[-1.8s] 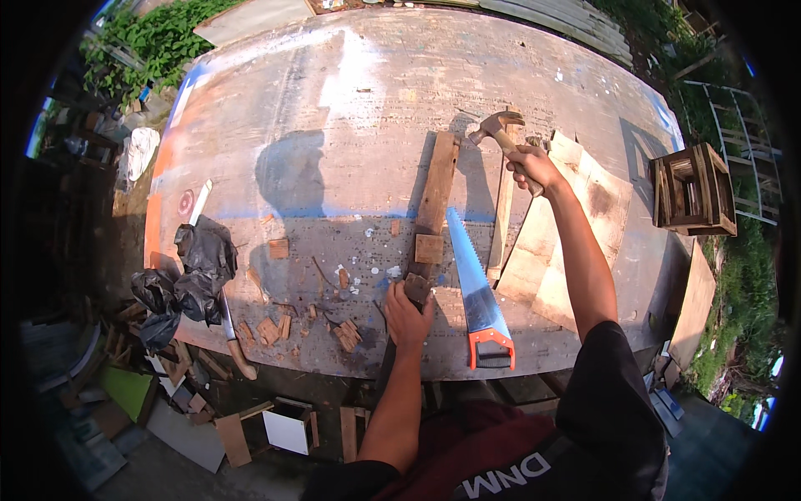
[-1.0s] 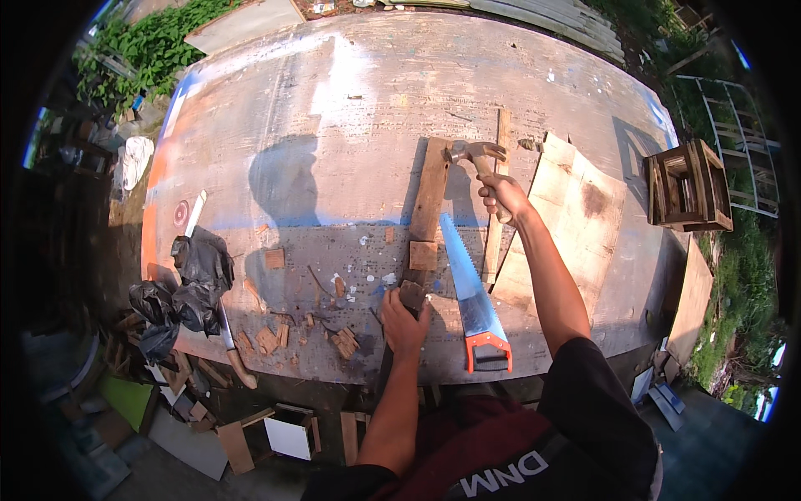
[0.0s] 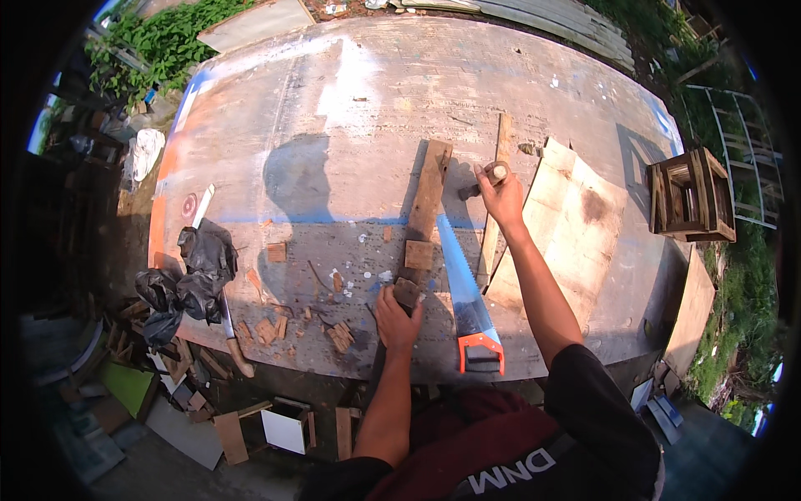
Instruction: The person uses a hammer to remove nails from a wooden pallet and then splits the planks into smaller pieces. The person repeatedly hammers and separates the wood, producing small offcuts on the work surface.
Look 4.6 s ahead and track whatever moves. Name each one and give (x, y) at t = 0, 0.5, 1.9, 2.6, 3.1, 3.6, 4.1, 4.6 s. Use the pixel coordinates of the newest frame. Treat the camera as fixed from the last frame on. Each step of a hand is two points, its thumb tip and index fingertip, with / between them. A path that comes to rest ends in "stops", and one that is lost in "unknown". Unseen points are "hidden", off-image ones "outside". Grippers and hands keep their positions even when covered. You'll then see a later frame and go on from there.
claw hammer with wooden handle: (483, 183) (445, 170) (461, 163) (487, 178) (445, 158) (443, 129) (431, 123) (430, 123)
long dark wooden plank: (419, 237) (419, 237) (415, 268) (430, 274) (405, 260) stops
dark square wood block: (405, 293) (411, 297) (415, 288) (426, 294) (393, 284) (420, 177) (422, 178) (378, 197)
left hand: (418, 301)/(389, 285) (423, 306)/(394, 287) (427, 299)/(396, 280) (437, 307)/(409, 284) (407, 286)/(376, 271) (428, 189)/(406, 160) (432, 186)/(406, 165) (400, 199)/(362, 191)
right hand: (480, 168)/(487, 169) (446, 120)/(453, 129) (475, 118)/(474, 130) (506, 144)/(503, 155) (450, 118)/(446, 129) (430, 83)/(438, 89) (411, 73)/(417, 86) (410, 72)/(417, 87)

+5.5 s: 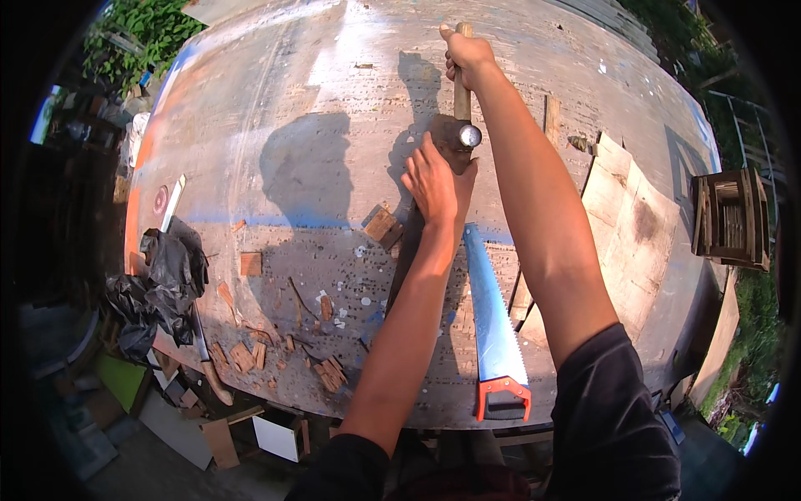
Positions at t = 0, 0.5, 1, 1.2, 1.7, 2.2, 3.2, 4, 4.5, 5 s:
claw hammer with wooden handle: (462, 98) (470, 107) (487, 121) (491, 130) (473, 231) (483, 384) (434, 356) (442, 333) (454, 350) (458, 336)
long dark wooden plank: (405, 269) (409, 278) (412, 285) (415, 288) (425, 283) (414, 314) (338, 337) (342, 323) (337, 322) (281, 335)
light brown square wood block: (453, 157) (453, 161) (453, 161) (453, 161) (458, 198) (491, 209) stops
left hand: (474, 167)/(423, 133) (424, 291)/(382, 263) (414, 275)/(394, 257) (412, 274)/(395, 256) (406, 280)/(391, 259) (410, 381)/(379, 357) (340, 382)/(330, 375) (323, 396)/(289, 369) (305, 395)/(283, 371) (258, 409)/(236, 386)
right hand: (438, 28)/(448, 48) (454, 33)/(462, 53) (496, 57)/(494, 75) (502, 68)/(499, 87) (486, 226)/(481, 249) (499, 389)/(497, 408) (407, 375)/(421, 367) (409, 321)/(439, 318) (421, 364)/(461, 363) (431, 340)/(443, 358)

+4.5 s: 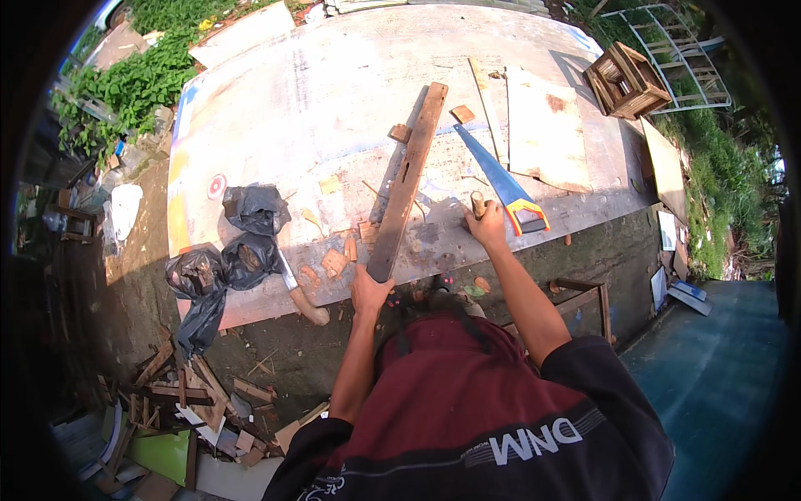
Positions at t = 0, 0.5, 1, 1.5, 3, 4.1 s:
claw hammer with wooden handle: (478, 213) (476, 196) (428, 143) (460, 183) stops
long dark wooden plank: (409, 179) (388, 172) (368, 139) (448, 118) (452, 240) (465, 272)
blue handsaw with orange handle: (502, 183) (502, 183) (502, 183) (502, 183) (502, 183) (540, 364)
left hand: (392, 279)/(367, 269) (362, 292)/(336, 284) (351, 282)/(324, 275) (346, 250)/(321, 228) (429, 239)/(443, 210) (445, 264)/(463, 241)
right hand: (464, 210)/(487, 203) (464, 182)/(475, 200) (430, 165)/(427, 172) (508, 171)/(555, 139) (502, 239)/(521, 230) (509, 379)/(499, 383)

